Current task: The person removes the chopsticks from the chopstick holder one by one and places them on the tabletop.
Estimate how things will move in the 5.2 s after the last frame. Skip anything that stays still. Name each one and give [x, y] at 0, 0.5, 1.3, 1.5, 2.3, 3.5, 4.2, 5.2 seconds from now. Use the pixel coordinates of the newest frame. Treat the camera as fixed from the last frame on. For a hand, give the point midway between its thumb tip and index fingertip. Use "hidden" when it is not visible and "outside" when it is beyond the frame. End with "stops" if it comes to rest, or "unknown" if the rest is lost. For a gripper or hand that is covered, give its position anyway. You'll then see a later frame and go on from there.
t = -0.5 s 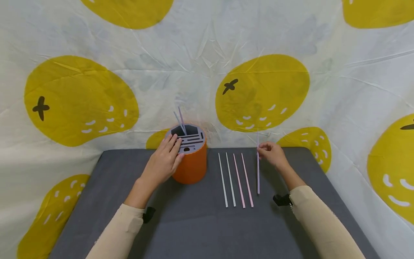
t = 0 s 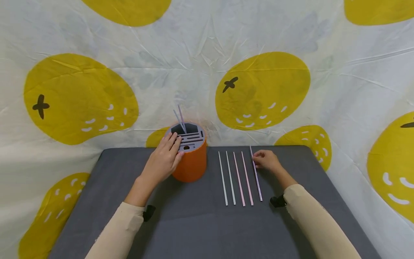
purple chopstick: [181, 117] [181, 117] [181, 117] [181, 117] [181, 117] [182, 118] [185, 115] [231, 92]
right hand: [258, 159] [257, 163] [255, 156] [251, 148] [220, 126] [186, 120] [189, 115] [243, 82]

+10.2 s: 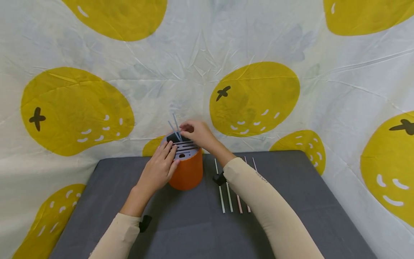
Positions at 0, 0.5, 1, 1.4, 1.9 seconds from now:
light blue chopstick: [174, 130] [174, 130] [176, 129] [182, 123] [197, 111]
right hand: [183, 130] [179, 134] [179, 131] [185, 120] [205, 99]

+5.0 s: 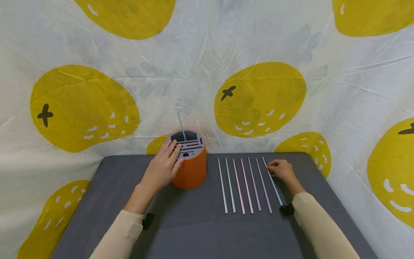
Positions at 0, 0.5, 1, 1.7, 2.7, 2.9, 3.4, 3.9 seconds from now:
light blue chopstick: [182, 126] [182, 126] [182, 126] [182, 126] [182, 126] [182, 126] [184, 123] [193, 114]
right hand: [272, 168] [270, 162] [252, 149] [213, 130] [185, 127] [185, 127] [186, 121] [197, 104]

